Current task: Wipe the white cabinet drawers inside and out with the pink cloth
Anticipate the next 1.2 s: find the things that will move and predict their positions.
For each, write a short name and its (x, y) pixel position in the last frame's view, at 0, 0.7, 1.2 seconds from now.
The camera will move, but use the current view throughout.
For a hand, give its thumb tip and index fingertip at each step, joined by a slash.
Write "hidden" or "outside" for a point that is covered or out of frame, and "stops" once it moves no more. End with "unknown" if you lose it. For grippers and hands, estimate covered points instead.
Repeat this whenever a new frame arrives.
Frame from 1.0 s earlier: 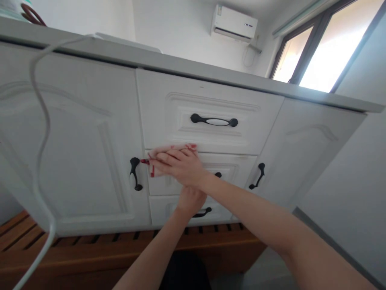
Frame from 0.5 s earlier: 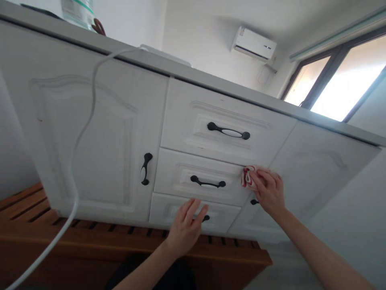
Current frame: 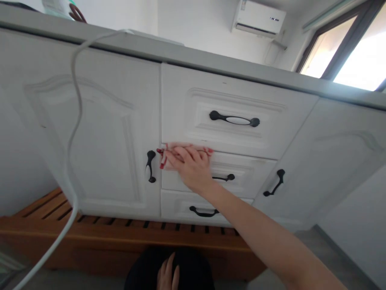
pink cloth with red pattern: (181, 155) (238, 177) (233, 175)
right hand: (178, 165)/(167, 154) (245, 181)/(231, 173) (246, 178)/(234, 168)

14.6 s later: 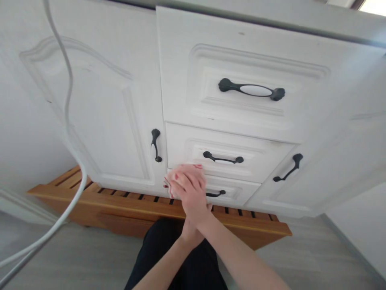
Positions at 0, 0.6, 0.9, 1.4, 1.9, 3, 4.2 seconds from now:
pink cloth with red pattern: hidden (237, 188) (208, 185) (173, 181) (192, 197) (197, 191) (202, 206)
left hand: (207, 215)/(208, 206) (187, 238)/(188, 228) stops

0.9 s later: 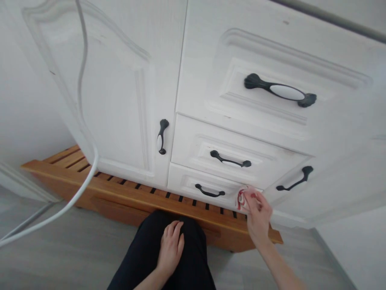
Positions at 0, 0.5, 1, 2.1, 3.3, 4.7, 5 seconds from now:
pink cloth with red pattern: (209, 184) (172, 175) (189, 194) (196, 189) (199, 204) (230, 279) (231, 284)
left hand: (180, 234)/(183, 224) (178, 234)/(182, 223) (178, 234)/(181, 224) (179, 234)/(181, 223) (179, 233)/(181, 223) outside/(225, 267) (225, 287)/(228, 269)

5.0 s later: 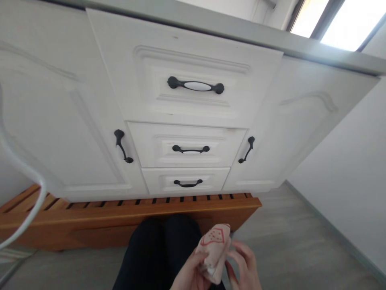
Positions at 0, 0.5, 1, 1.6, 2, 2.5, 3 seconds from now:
pink cloth with red pattern: (215, 250) (221, 259) (214, 262) (211, 270) (218, 263) (228, 259) (211, 257)
left hand: (208, 252)/(212, 240) (214, 265)/(213, 245) (205, 238)/(218, 248) (210, 258)/(210, 247) (210, 259)/(219, 246) (227, 264)/(231, 263) (208, 259)/(209, 257)
right hand: (229, 261)/(227, 252) (222, 262)/(217, 252) (225, 261)/(221, 256) (224, 276)/(225, 287) (215, 252)/(217, 245) (223, 253)/(222, 245) outside/(213, 251)

